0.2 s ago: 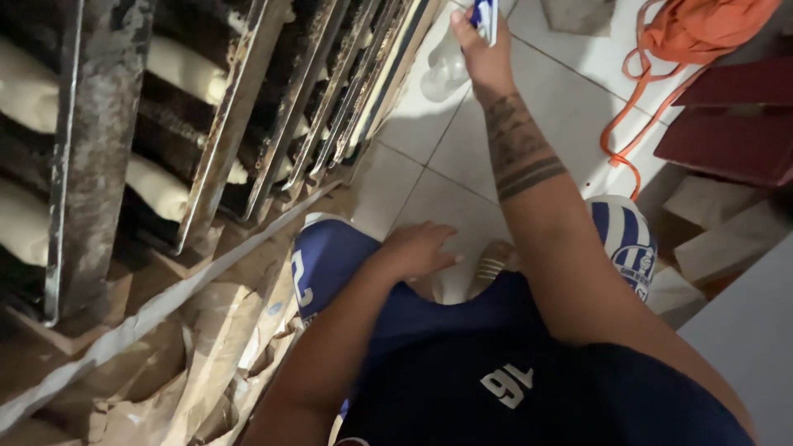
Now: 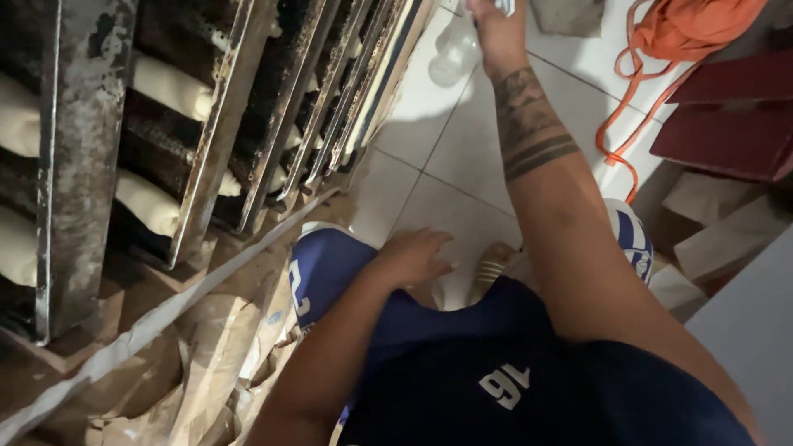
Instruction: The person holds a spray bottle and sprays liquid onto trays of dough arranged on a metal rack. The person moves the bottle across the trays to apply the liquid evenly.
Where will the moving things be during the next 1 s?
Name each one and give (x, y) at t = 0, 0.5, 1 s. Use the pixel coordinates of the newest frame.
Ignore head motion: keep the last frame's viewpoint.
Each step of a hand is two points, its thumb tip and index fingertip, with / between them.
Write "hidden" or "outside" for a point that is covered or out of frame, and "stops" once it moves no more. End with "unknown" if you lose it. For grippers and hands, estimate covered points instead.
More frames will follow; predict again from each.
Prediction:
clear spray bottle with white and blue nozzle: (462, 41) (457, 51) (376, 198)
left hand: (455, 265)/(452, 237) (454, 265)/(450, 236) (456, 266)/(446, 255)
right hand: outside (451, 10)/(459, 2) (360, 204)/(358, 189)

